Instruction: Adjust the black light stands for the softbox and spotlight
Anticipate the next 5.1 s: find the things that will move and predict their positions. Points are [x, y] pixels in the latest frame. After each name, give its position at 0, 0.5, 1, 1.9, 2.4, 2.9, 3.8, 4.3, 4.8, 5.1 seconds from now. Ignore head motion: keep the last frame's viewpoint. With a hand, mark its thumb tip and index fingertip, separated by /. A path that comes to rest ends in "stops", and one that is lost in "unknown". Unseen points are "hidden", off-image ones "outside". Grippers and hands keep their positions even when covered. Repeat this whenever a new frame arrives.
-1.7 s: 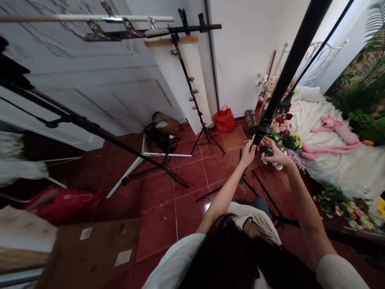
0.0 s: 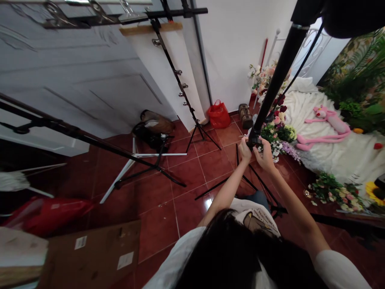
right hand: [254, 148]/[256, 140] [259, 143]/[255, 138] [256, 154]/[256, 143] [259, 139]/[255, 136] [256, 137]/[257, 136] [256, 137]/[252, 140] [260, 141]/[253, 142] [259, 137]/[254, 141] [258, 140]/[258, 145] [268, 154]/[267, 154]

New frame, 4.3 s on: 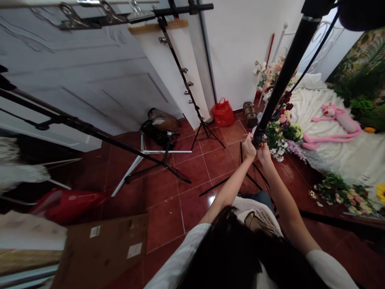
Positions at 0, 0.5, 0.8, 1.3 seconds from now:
left hand: [249, 137]/[255, 140] [249, 136]/[255, 139] [247, 141]/[253, 141] [273, 183]/[272, 189]
right hand: [264, 135]/[259, 139] [263, 138]/[263, 144] [273, 153]/[272, 153] [319, 189]/[317, 188]

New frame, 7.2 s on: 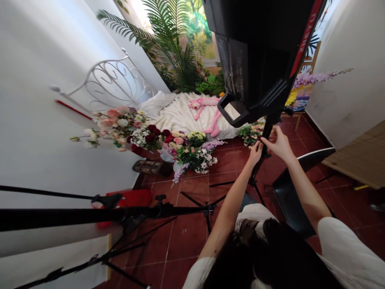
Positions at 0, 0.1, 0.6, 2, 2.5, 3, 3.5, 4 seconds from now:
black softbox light stand: [150, 212] [150, 212] [150, 212] [150, 212] [150, 212] [150, 212] [150, 212] [143, 208]
black stand with spotlight: [267, 130] [266, 132] [266, 133] [263, 135] [261, 138] [264, 138] [268, 142] [268, 142]
right hand: [261, 138]/[267, 130] [262, 148]/[267, 140] [262, 157]/[268, 154] [266, 155]/[270, 155] [266, 156]/[273, 156] [265, 157]/[273, 155] [250, 169]/[254, 164] [236, 175]/[241, 169]

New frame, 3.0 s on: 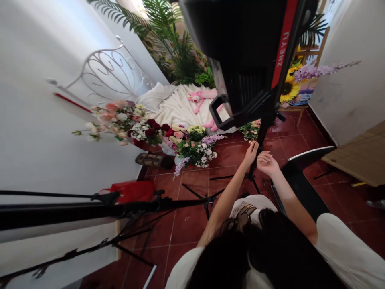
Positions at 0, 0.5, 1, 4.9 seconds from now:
black softbox light stand: [150, 206] [150, 206] [142, 203] [147, 198]
left hand: [258, 142]/[260, 143] [193, 200]/[199, 203] [146, 210]/[155, 197] [158, 201]/[158, 195]
right hand: [261, 156]/[268, 154] [245, 167]/[250, 162] [232, 172]/[237, 167] [134, 222]/[133, 211]

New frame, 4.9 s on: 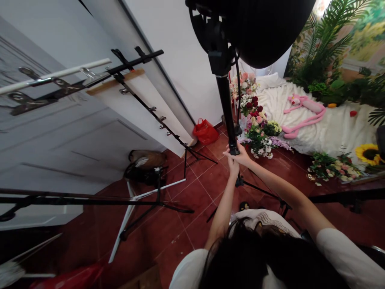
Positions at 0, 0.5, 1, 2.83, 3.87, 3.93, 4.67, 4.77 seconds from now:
black softbox light stand: [233, 146] [233, 137] [231, 133] [230, 134] [231, 135] stops
left hand: [236, 154]/[235, 150] [235, 150]/[234, 143] [235, 141]/[236, 149] [231, 145]/[238, 153] stops
right hand: [224, 153]/[227, 146] [222, 145]/[225, 140] [221, 142]/[225, 133] [236, 146]/[238, 147] [240, 144]/[245, 149] [239, 144]/[246, 149] [261, 164]/[267, 169] [272, 167]/[277, 172]

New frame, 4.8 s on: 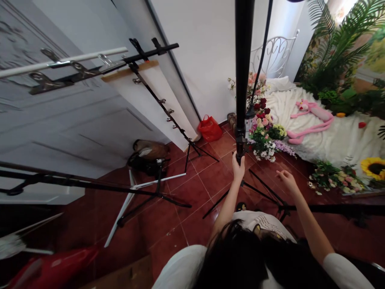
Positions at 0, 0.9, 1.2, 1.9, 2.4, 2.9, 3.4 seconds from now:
black softbox light stand: [240, 135] [232, 151] stops
black stand with spotlight: [358, 210] [358, 210] [369, 204] [365, 200] stops
left hand: [243, 157]/[240, 153] [340, 194]/[339, 196] outside/[382, 216] outside/[375, 214] stops
right hand: [277, 171]/[281, 177] [344, 219]/[334, 217] [355, 234]/[348, 232] [365, 222]/[355, 231] [361, 217]/[352, 231] [349, 213]/[352, 229] outside

